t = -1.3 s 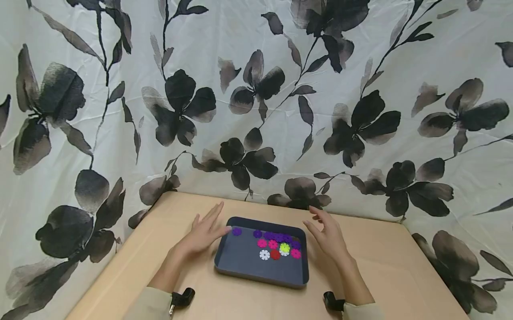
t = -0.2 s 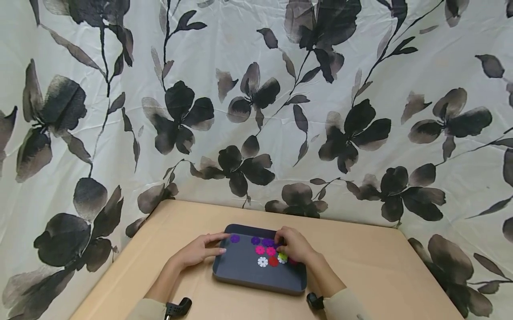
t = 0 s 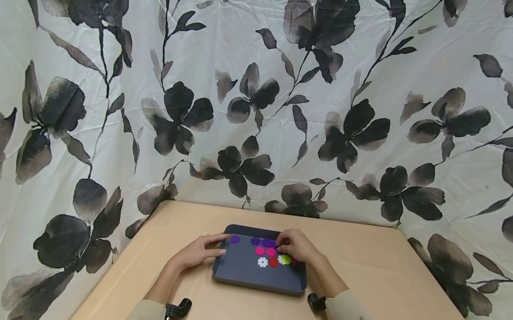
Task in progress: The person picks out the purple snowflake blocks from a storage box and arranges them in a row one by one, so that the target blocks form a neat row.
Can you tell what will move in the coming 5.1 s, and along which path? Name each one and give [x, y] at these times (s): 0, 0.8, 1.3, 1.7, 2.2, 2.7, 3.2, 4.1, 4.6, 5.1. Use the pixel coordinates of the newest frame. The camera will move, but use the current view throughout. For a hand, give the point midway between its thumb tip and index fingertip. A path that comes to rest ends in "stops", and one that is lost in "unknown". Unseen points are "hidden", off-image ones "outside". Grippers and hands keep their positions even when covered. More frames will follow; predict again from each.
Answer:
purple snowflake block: [278, 248] [305, 232] [311, 239] [311, 251] stops
right hand: [275, 249] [301, 234] [310, 242] [307, 254] [309, 252] [297, 241] [291, 251] [291, 253] [291, 254] [292, 245]

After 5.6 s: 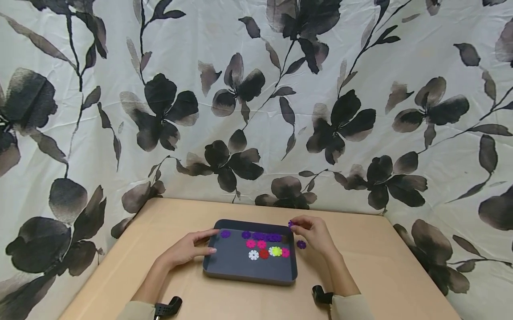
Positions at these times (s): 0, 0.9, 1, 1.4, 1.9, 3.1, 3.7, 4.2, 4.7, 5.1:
purple snowflake block: [291, 224] [311, 234] [311, 236] [311, 242] stops
right hand: [291, 227] [311, 235] [311, 238] [310, 245] [307, 231] [276, 235] [272, 241] [272, 245] stops

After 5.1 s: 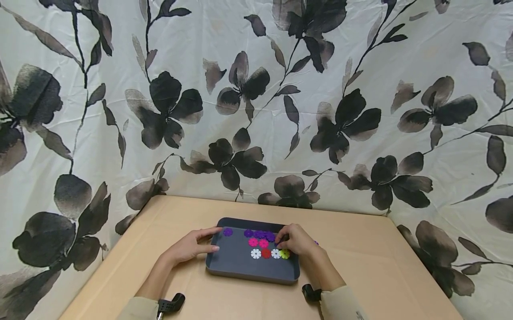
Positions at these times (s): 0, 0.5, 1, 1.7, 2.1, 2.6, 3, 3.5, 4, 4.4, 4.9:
purple snowflake block: [279, 241] [281, 231] [295, 224] [318, 234] [322, 240] [323, 244] stops
right hand: [275, 246] [279, 232] [294, 225] [319, 236] [321, 242] [322, 247] [322, 247] [317, 231] [291, 221] [273, 229] [271, 233]

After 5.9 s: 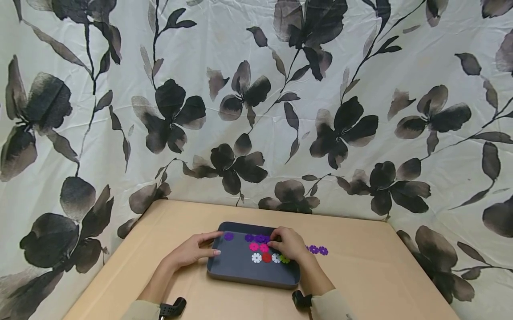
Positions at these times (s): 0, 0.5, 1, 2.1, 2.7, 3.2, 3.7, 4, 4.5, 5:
purple snowflake block: [270, 242] [271, 242] [273, 243] [301, 223] [320, 230] [329, 240] [332, 248] stops
right hand: [268, 245] [269, 246] [271, 245] [300, 225] [320, 231] [330, 243] [332, 251] [333, 253] [323, 233] [302, 225]

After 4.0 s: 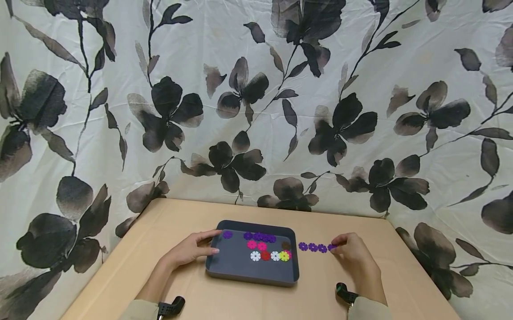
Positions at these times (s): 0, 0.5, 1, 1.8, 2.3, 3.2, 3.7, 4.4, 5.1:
purple snowflake block: [271, 239] [271, 239] [271, 239] [271, 239] [270, 238] [268, 240] [269, 241] [273, 234] [306, 222]
right hand: [332, 250] [322, 231] [301, 223] [269, 236] [268, 240] [266, 243] [267, 244] [271, 236] [306, 222]

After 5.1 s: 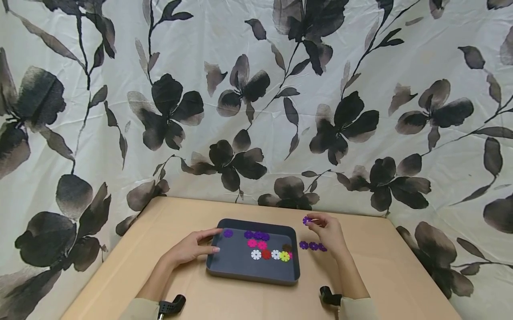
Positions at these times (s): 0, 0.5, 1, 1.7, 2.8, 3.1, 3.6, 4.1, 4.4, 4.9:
purple snowflake block: [307, 220] [325, 224] [334, 236] [342, 247] stops
right hand: [307, 221] [326, 224] [336, 237] [344, 250] [292, 223] [276, 228] [260, 234] [256, 238] stops

